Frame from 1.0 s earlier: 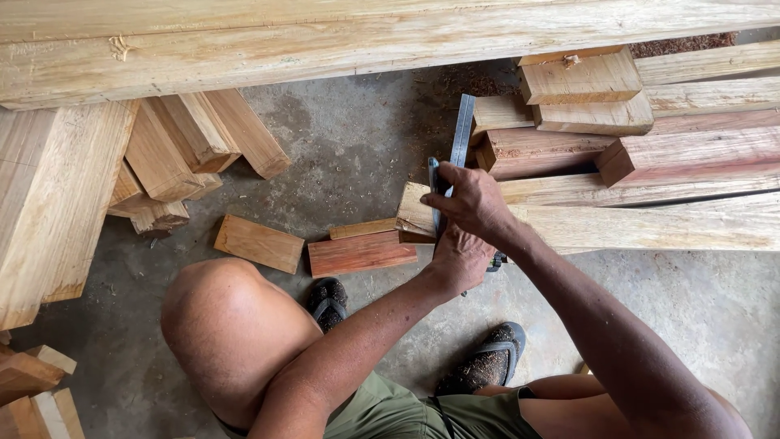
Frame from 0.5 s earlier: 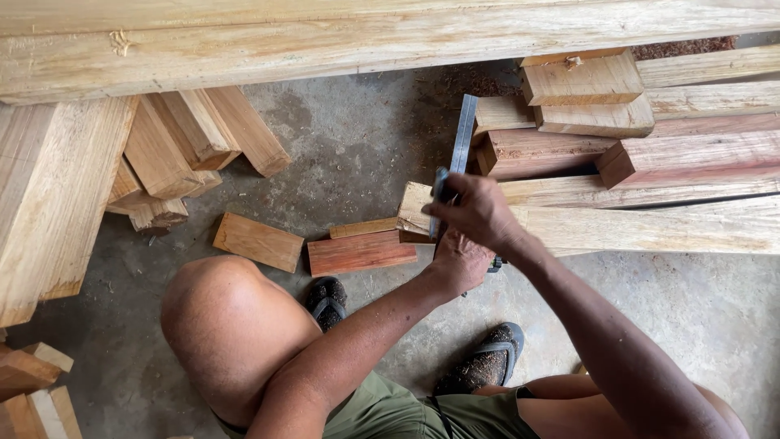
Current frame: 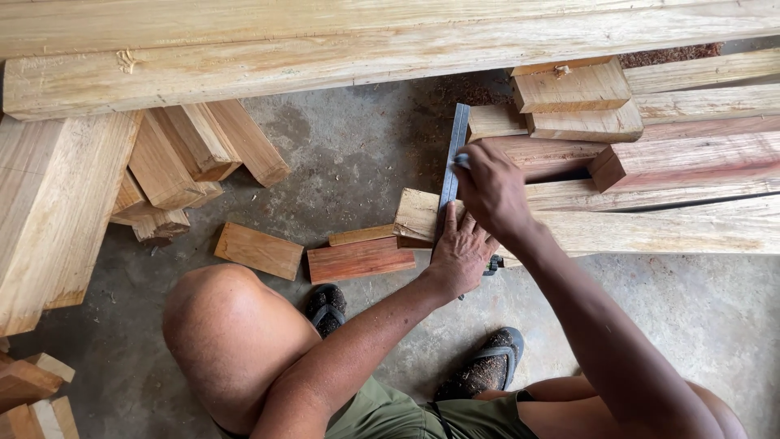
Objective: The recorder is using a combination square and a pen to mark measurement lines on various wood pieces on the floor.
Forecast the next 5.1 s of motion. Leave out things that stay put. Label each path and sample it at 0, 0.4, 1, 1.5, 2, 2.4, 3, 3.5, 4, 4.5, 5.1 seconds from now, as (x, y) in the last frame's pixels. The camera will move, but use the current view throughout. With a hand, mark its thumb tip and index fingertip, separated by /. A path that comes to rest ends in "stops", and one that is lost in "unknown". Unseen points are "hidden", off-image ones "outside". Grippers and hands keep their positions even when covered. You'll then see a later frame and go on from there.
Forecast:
metal combination square: (448, 190) (447, 190) (438, 188) (438, 188) (438, 187) (438, 188) (439, 188) (439, 191) (439, 169) (442, 173) (439, 198)
blue pen: (463, 163) (499, 248) (489, 255) (488, 260) (488, 259) (489, 260) (488, 260) (517, 197) (417, 194) (418, 182) (485, 152)
left hand: (476, 263)/(506, 215) (479, 258)/(501, 211) (469, 248)/(484, 205) (470, 252)/(486, 206) (470, 251)/(485, 206) (470, 253)/(486, 206) (471, 258)/(486, 207) (468, 254)/(489, 206) (466, 263)/(481, 219) (467, 267)/(479, 230) (473, 249)/(479, 220)
right hand: (454, 162)/(456, 155) (489, 272)/(493, 236) (480, 270)/(484, 242) (477, 272)/(480, 243) (478, 271)/(482, 243) (479, 271)/(481, 242) (480, 272)/(482, 243) (508, 197)/(495, 195) (407, 205)/(424, 188) (413, 184)/(424, 175) (494, 151)/(493, 146)

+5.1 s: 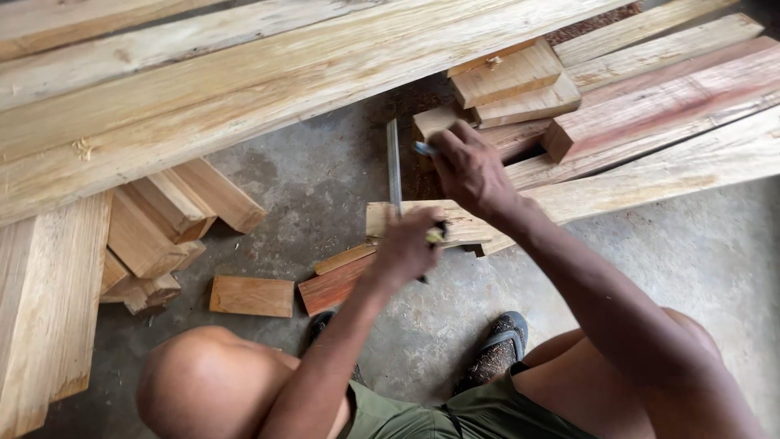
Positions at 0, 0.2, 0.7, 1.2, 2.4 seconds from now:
metal combination square: (397, 202) (369, 193) (323, 199) (355, 218) (374, 224)
blue pen: (425, 150) (464, 204) (572, 299) (660, 376) (661, 340)
short pale wood block: (429, 223) (435, 226) (463, 198) (635, 370) (636, 331)
left hand: (440, 243)/(439, 214) (385, 198)/(379, 188) (340, 179)/(334, 157) (355, 190)/(350, 179) (382, 203)/(373, 183)
right hand: (432, 148)/(431, 143) (454, 216)/(458, 194) (482, 222)/(465, 174) (621, 368)/(649, 380) (624, 335)/(654, 332)

